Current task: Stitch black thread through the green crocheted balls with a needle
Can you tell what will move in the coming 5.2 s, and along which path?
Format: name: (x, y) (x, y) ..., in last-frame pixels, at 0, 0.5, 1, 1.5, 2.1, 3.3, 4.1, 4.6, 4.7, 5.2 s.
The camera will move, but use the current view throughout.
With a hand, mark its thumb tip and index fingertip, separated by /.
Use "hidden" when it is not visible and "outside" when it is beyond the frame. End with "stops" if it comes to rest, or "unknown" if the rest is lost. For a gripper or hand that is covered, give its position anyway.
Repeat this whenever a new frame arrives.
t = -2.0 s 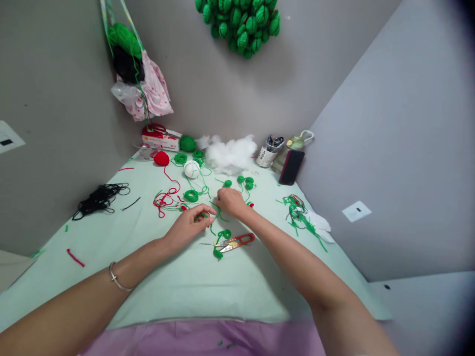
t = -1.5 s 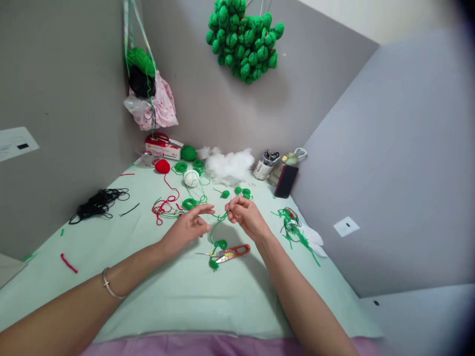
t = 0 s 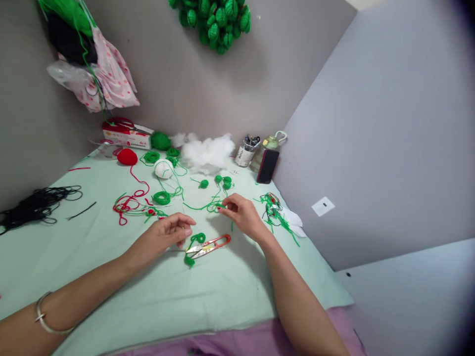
small green crocheted piece with red underside: (184, 237) (191, 224) (188, 226) (184, 223) (185, 225) (184, 226) (179, 219) (181, 220) (182, 222) (185, 224)
needle threaded with green yarn: (220, 207) (194, 221) (193, 222) (191, 217) (200, 220) (190, 225) (240, 192) (211, 205) (199, 215) (192, 223)
left hand: (193, 229)/(194, 227) (187, 223)/(185, 221) (190, 230)/(185, 229) (187, 225)/(184, 225) (189, 228)/(190, 227) (192, 228)/(188, 230) (186, 221)/(179, 218) (187, 223)/(182, 219) (189, 226)/(185, 222) (189, 227)/(183, 220)
right hand: (219, 210)/(221, 208) (194, 229)/(192, 229) (196, 228)/(192, 229) (202, 222)/(188, 215) (209, 217)/(200, 220) (198, 230)/(188, 234) (239, 200)/(239, 206) (224, 207)/(214, 204) (212, 217)/(201, 219) (200, 228)/(192, 226)

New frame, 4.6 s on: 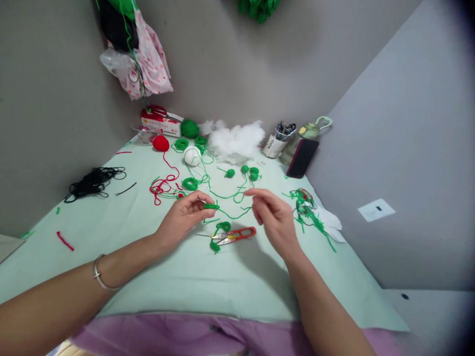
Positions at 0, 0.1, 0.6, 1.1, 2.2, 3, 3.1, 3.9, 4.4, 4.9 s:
small green crocheted piece with red underside: (212, 207) (212, 209) (215, 211) (215, 215) (218, 217) (220, 221) (220, 221) (211, 221) (210, 215) (216, 215)
needle threaded with green yarn: (243, 195) (229, 204) (222, 211) (220, 213) (232, 209) (229, 216) (227, 217) (219, 214) (287, 181) (231, 213)
left hand: (218, 211)/(212, 206) (219, 214)/(215, 209) (219, 215)/(213, 208) (219, 217)/(217, 214) (219, 221)/(220, 217) (221, 222)/(223, 221) (221, 223)/(223, 222) (217, 228)/(211, 221) (217, 220)/(209, 216) (221, 220)/(220, 216)
right hand: (257, 199)/(246, 194) (243, 208)/(232, 208) (230, 217)/(222, 215) (229, 217)/(218, 214) (239, 208)/(234, 214) (234, 213)/(230, 219) (230, 215)/(228, 221) (228, 219)/(224, 223) (280, 186)/(279, 191) (238, 212)/(233, 213)

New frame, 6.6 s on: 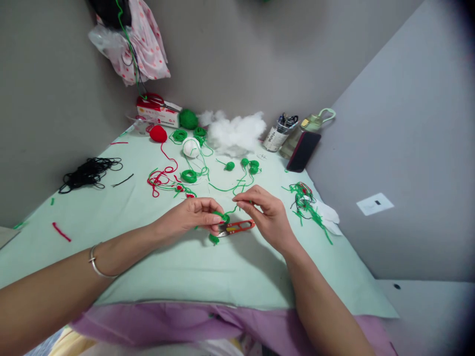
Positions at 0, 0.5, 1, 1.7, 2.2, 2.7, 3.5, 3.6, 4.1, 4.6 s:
needle threaded with green yarn: (233, 199) (229, 209) (229, 208) (221, 206) (218, 214) (266, 183) (230, 209) (229, 210) (222, 204) (226, 206)
left hand: (224, 219)/(222, 218) (221, 215)/(222, 213) (221, 216)/(222, 214) (222, 215)/(218, 211) (224, 225)/(218, 219) (222, 217)/(216, 214) (221, 214)/(225, 214) (222, 215)/(225, 215) (219, 211)/(216, 210) (220, 212)/(216, 212)
right hand: (239, 203)/(232, 203) (240, 207)/(230, 210) (239, 207)/(230, 211) (230, 209)/(220, 205) (222, 219)/(218, 223) (269, 182)/(268, 186) (237, 206)/(231, 210) (236, 208)/(230, 211) (232, 208)/(221, 202) (236, 210)/(226, 198)

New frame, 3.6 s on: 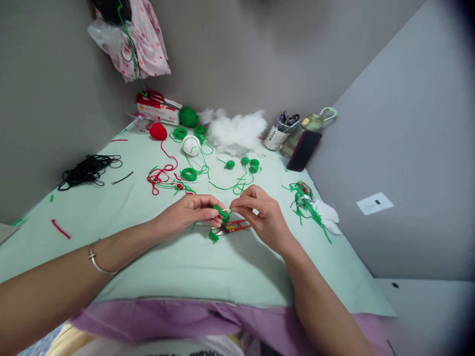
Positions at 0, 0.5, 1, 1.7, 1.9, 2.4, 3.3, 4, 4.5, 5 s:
needle threaded with green yarn: (229, 209) (222, 203) (226, 204) (225, 204) (221, 206) (215, 210) (255, 190) (231, 207) (227, 206) (227, 207)
left hand: (221, 213)/(225, 213) (219, 210)/(216, 208) (220, 211)/(216, 210) (220, 211)/(217, 212) (221, 213)/(217, 213) (220, 213)/(215, 213) (224, 219)/(221, 216) (223, 217)/(222, 215) (222, 214)/(218, 211) (224, 220)/(218, 217)
right hand: (236, 206)/(230, 210) (232, 206)/(221, 200) (236, 208)/(226, 196) (236, 200)/(229, 206) (232, 205)/(223, 208) (222, 216)/(212, 212) (259, 190)/(257, 192) (241, 206)/(232, 209) (233, 209)/(224, 207) (234, 211)/(230, 213)

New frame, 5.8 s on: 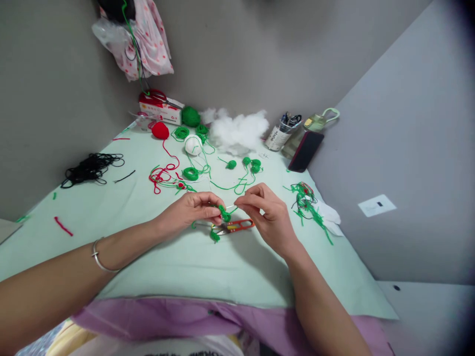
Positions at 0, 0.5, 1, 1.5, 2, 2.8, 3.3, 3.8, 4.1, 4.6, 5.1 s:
needle threaded with green yarn: (232, 206) (229, 208) (224, 206) (253, 197) (236, 203) (231, 208) (221, 209) (278, 183) (251, 197) (231, 206) (227, 207)
left hand: (222, 211)/(222, 210) (223, 214)/(224, 213) (224, 212)/(220, 212) (226, 221)/(220, 218) (222, 211)/(223, 212) (223, 212)/(223, 214) (224, 212)/(220, 213) (225, 220)/(219, 219) (223, 211)/(224, 212) (220, 208)/(221, 209) (221, 207)/(222, 210)
right hand: (243, 203)/(233, 205) (239, 207)/(229, 210) (232, 210)/(223, 207) (257, 196)/(254, 201) (242, 204)/(237, 205) (237, 207)/(230, 211) (227, 213)/(219, 210) (277, 182)/(275, 191) (255, 194)/(252, 197) (241, 207)/(232, 210) (236, 208)/(228, 209)

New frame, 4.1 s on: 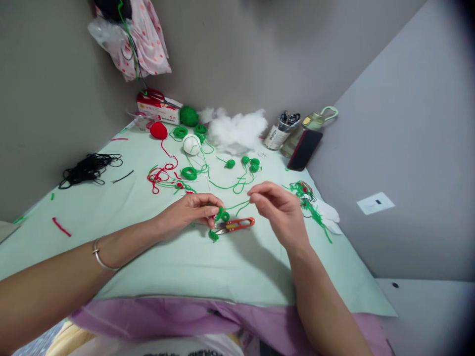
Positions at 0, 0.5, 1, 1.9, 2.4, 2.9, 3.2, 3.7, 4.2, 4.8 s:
small green crocheted piece with red underside: (220, 215) (219, 212) (219, 211) (220, 217) (218, 216) (221, 209) (218, 207) (215, 201) (214, 201) (216, 208)
needle threaded with green yarn: (249, 196) (229, 206) (225, 206) (226, 204) (274, 175) (284, 173) (242, 195) (231, 204) (229, 209) (224, 210)
right hand: (253, 193)/(250, 196) (239, 206)/(231, 209) (234, 207)/(226, 208) (233, 206)/(227, 210) (276, 177)/(276, 180) (286, 178)/(282, 177) (246, 198)/(243, 203) (237, 204)/(234, 208) (233, 210)/(229, 215) (227, 212)/(223, 218)

